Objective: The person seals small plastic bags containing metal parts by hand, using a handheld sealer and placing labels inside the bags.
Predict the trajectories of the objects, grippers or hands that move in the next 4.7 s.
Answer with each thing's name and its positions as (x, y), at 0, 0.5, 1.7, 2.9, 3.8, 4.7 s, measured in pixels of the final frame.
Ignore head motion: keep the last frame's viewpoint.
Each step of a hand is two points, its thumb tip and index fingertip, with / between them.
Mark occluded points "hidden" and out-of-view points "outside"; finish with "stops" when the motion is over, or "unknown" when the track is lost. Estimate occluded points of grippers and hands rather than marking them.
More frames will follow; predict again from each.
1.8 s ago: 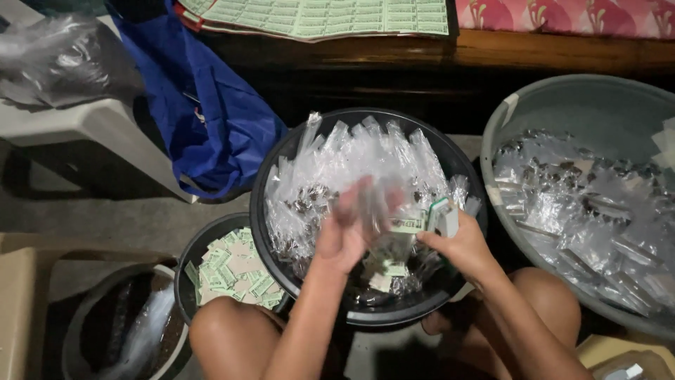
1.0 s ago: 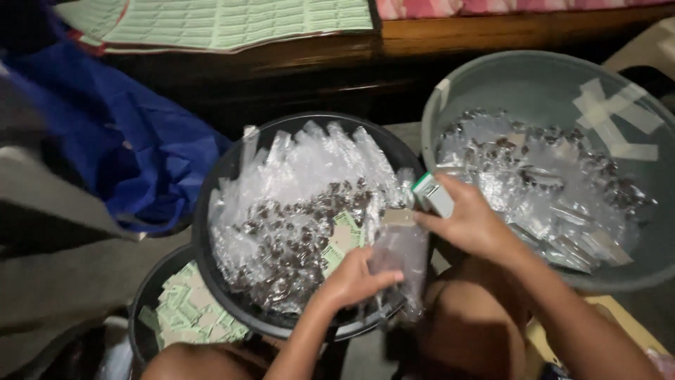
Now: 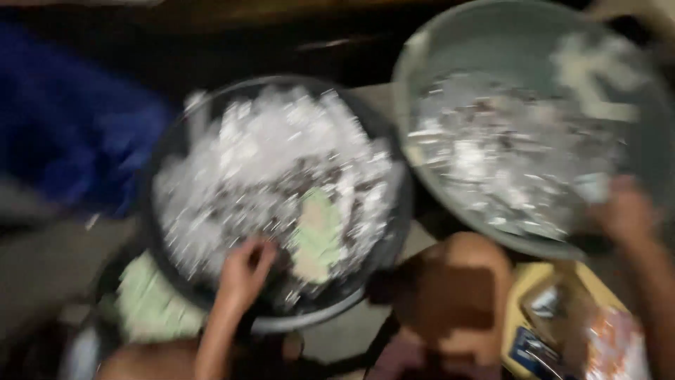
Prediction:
green and white stapler: (593, 189) (434, 154) (377, 171) (368, 213) (337, 192) (395, 200)
large black basin of small bags: (272, 204) (272, 204) (272, 204) (272, 204) (272, 204) (309, 210)
labeled bunch of small clear bags: hidden hidden (342, 201) (308, 262) (317, 256) (346, 224)
left hand: (274, 256)/(274, 250) (312, 247)/(299, 229) (241, 151)/(235, 154) (294, 253)/(286, 238) (326, 252)/(312, 242) (335, 336)/(335, 335)
right hand: (572, 219)/(588, 194) (390, 157)/(413, 148) (360, 190)/(368, 180) (344, 213)/(354, 189) (315, 179)/(329, 196) (372, 210)/(384, 195)

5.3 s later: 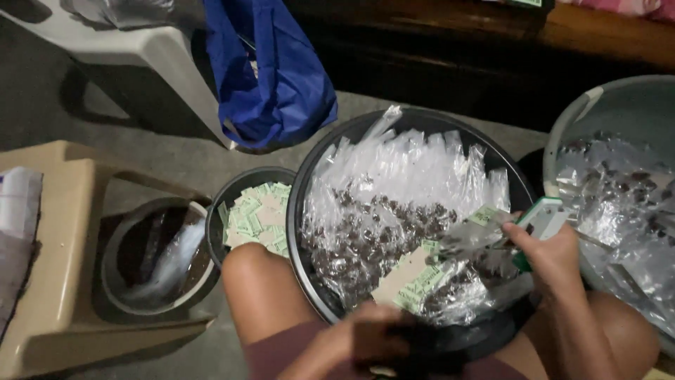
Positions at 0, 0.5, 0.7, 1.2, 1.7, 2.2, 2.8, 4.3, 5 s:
green and white stapler: (538, 225) (554, 209) (541, 208) (498, 207) (515, 196) (539, 232) (474, 209) (509, 199) (557, 230)
large black basin of small bags: (413, 234) (401, 246) stops
labeled bunch of small clear bags: (474, 231) (494, 208) (483, 212) (458, 214) (452, 206) (463, 254) (442, 265) (470, 197) (478, 242)
left hand: (396, 338)/(403, 323) (403, 163)/(400, 156) (394, 176)/(395, 173) (409, 165)/(407, 162) (448, 240)/(428, 203) (454, 251)/(471, 242) (440, 258)/(441, 251) (454, 177)/(451, 177) (482, 250)/(500, 233)
right hand: (510, 230)/(519, 220) (522, 214)/(534, 205) (511, 214)/(521, 207) (464, 213)/(489, 201) (471, 204)/(493, 191) (485, 243)/(501, 231) (460, 199)/(460, 216) (470, 201)/(492, 195) (497, 232)/(527, 220)

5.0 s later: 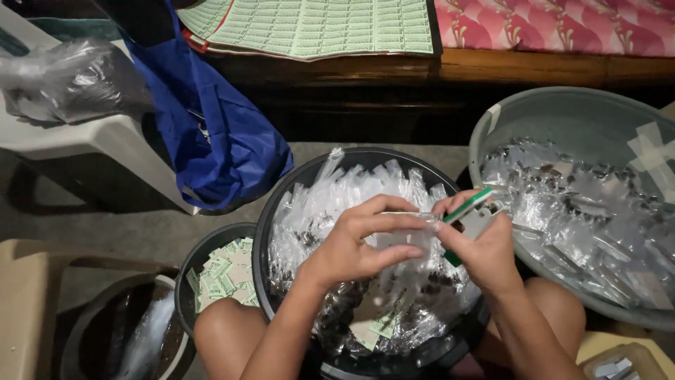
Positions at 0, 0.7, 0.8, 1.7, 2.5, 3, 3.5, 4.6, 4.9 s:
green and white stapler: (472, 216) (431, 192) (429, 195) (421, 198) (423, 228) (425, 222) (426, 244) (583, 77) (547, 110)
labeled bunch of small clear bags: (413, 239) (405, 251) (403, 254) (401, 252) (389, 248) (388, 241) (381, 243) (556, 86) (516, 158)
left hand: (414, 244)/(422, 226) (408, 238)/(404, 224) (409, 239)/(402, 223) (399, 243)/(386, 230) (373, 237)/(376, 222) (379, 239)/(381, 230) (340, 211)/(333, 177) (364, 281)/(365, 272) (361, 284)/(362, 271)
right hand: (430, 228)/(450, 213) (411, 177)/(418, 201) (411, 177)/(418, 201) (409, 181)/(415, 194) (403, 241)/(416, 230) (404, 235)/(414, 227) (399, 250)/(412, 239) (585, 87)/(592, 67) (503, 186)/(512, 180)

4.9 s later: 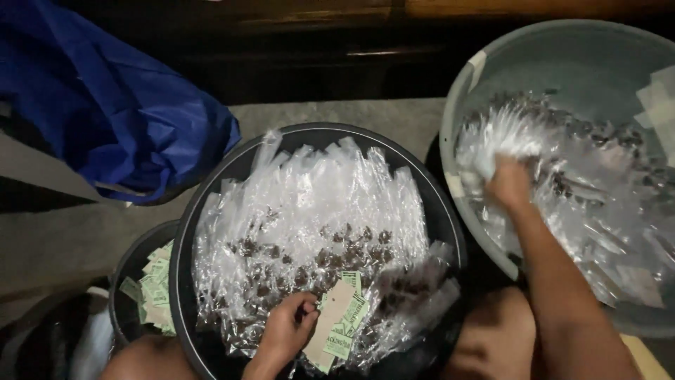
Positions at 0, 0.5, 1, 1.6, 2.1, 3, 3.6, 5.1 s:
green and white stapler: (550, 84) (475, 154) (377, 281) (466, 223) (420, 234) (441, 269) (371, 248) (384, 259)
labeled bunch of small clear bags: hidden hidden (347, 300) (418, 213) (375, 237) (316, 336) (346, 316) (322, 273)
left hand: (311, 317)/(313, 299) (333, 318)/(318, 292) (335, 315)/(343, 299) (347, 192)/(344, 194) (359, 245)/(350, 243) (323, 330)/(302, 304) (349, 310)/(338, 301) (304, 276)/(295, 267)
right hand: (486, 173)/(498, 165) (474, 175)/(485, 161) (364, 304)/(369, 277) (434, 228)/(450, 219) (389, 242)/(408, 232) (445, 252)/(441, 233) (353, 233)/(362, 240) (347, 259)/(363, 251)

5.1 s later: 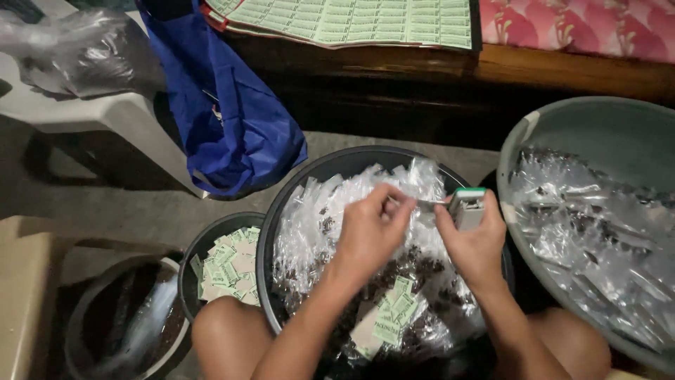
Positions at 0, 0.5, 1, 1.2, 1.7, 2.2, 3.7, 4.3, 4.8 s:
green and white stapler: (467, 207) (494, 233) (482, 225) (437, 227) (469, 252) (502, 245) (506, 216) (462, 207) (459, 213)
labeled bunch of small clear bags: (421, 211) (431, 256) (421, 259) (415, 279) (430, 258) (450, 246) (411, 243) (421, 253) (420, 260)
left hand: (412, 207)/(405, 202) (429, 249)/(441, 243) (417, 258)/(412, 243) (419, 272)/(415, 263) (415, 245)/(416, 238) (384, 197)/(382, 201) (410, 238)/(411, 222) (418, 247)/(413, 235) (415, 255)/(410, 245)
right hand: (437, 207)/(452, 200) (451, 242)/(470, 231) (462, 210)/(470, 214) (420, 213)/(424, 230) (452, 263)/(458, 257) (479, 248)/(485, 239) (479, 197)/(478, 206) (441, 191)/(447, 202) (456, 189)/(451, 211)

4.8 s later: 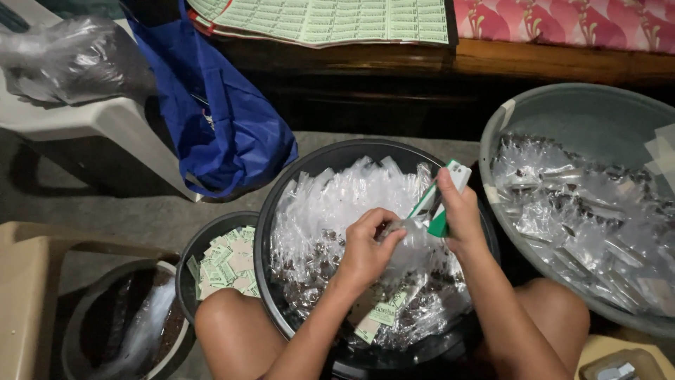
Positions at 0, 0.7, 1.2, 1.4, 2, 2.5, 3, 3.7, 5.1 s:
green and white stapler: (443, 193) (436, 200) (465, 196) (438, 203) (430, 192) (431, 198) (440, 195) (463, 192) (443, 229)
labeled bunch of small clear bags: (409, 239) (406, 248) (397, 237) (404, 237) (407, 249) (403, 246) (399, 242) (395, 250) (393, 219)
left hand: (405, 234)/(399, 224) (414, 239)/(406, 231) (402, 234)/(395, 229) (406, 232)/(398, 226) (413, 242)/(401, 231) (407, 240)/(399, 230) (403, 240)/(398, 220) (396, 249)/(385, 226) (356, 182)/(351, 163)
right hand: (439, 171)/(436, 191) (418, 185)/(424, 202) (449, 185)/(451, 180) (417, 194)/(422, 186) (413, 179)/(415, 198) (408, 189)/(419, 202) (425, 182)/(430, 195) (436, 176)/(439, 187) (420, 238)/(429, 231)

